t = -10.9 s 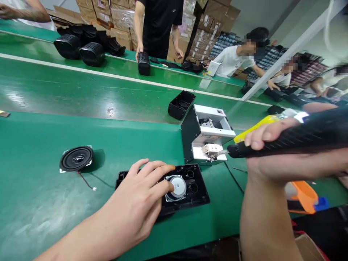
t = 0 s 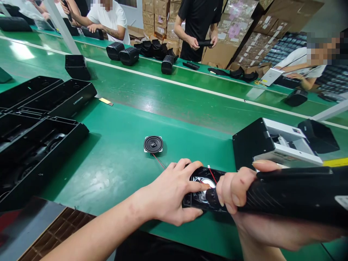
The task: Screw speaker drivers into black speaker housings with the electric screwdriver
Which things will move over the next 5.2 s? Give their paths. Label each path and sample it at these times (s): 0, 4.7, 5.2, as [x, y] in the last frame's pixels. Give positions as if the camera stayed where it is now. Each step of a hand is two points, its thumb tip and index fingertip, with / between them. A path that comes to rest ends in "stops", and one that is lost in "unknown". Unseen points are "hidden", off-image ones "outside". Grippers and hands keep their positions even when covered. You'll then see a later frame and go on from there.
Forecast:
black electric screwdriver: [285, 194] hidden [316, 192]
black speaker housing: [209, 190] [212, 94] [212, 94]
black speaker housing: hidden [157, 132] [171, 161]
round speaker driver with wire: [204, 188] hidden [215, 97]
left hand: [200, 216]/[210, 192] [144, 155]/[143, 154] [146, 175]/[157, 164]

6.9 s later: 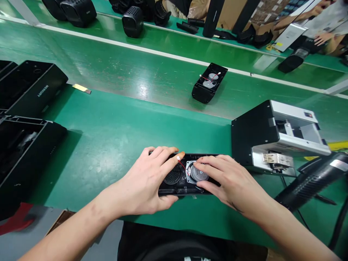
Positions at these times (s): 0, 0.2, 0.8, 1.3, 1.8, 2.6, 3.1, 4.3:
black electric screwdriver: [311, 181] [311, 181] [311, 181] [311, 181] [313, 184] outside hidden hidden
black speaker housing: [184, 175] [183, 175] [185, 175] [187, 175] [190, 173] [186, 172] [184, 170] [205, 184]
round speaker driver with wire: [198, 172] [197, 172] [198, 173] [200, 173] [204, 173] [199, 172] [200, 171] [219, 186]
left hand: [173, 196]/[184, 158] [173, 196]/[184, 157] [172, 196]/[184, 158] [176, 201]/[178, 141] [204, 186]/[206, 168] [193, 177]/[201, 165] [184, 186]/[203, 168] [204, 200]/[221, 186]
right hand: [200, 178]/[195, 167] [200, 180]/[195, 168] [200, 180]/[196, 168] [208, 181]/[202, 166] [319, 184]/[312, 167] unknown

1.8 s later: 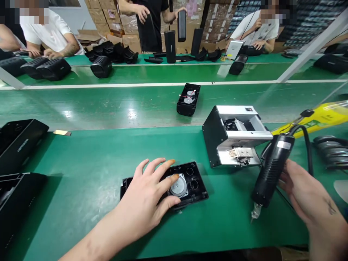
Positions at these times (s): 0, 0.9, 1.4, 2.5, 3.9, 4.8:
black electric screwdriver: [273, 170] [326, 169] hidden hidden [265, 162] hidden
black speaker housing: [164, 190] [165, 189] [161, 188] [184, 196] [182, 196] [181, 194]
round speaker driver with wire: [177, 186] [178, 186] [178, 184] [197, 195] stops
left hand: [178, 200]/[180, 180] [173, 192]/[179, 178] [166, 204]/[178, 181] [186, 215]/[199, 195] [177, 209]/[199, 193] [173, 209]/[196, 195]

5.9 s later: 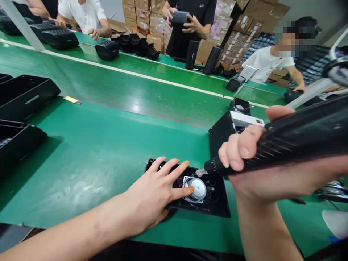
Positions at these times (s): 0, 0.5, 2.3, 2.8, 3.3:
black electric screwdriver: [283, 139] [241, 133] outside outside [304, 187]
black speaker housing: [188, 188] [187, 189] [182, 178] stops
round speaker driver with wire: [196, 189] [195, 189] [196, 180] stops
left hand: [169, 210]/[195, 190] [170, 213]/[196, 189] [183, 204]/[198, 180] [182, 201]/[198, 185] [183, 202]/[197, 184]

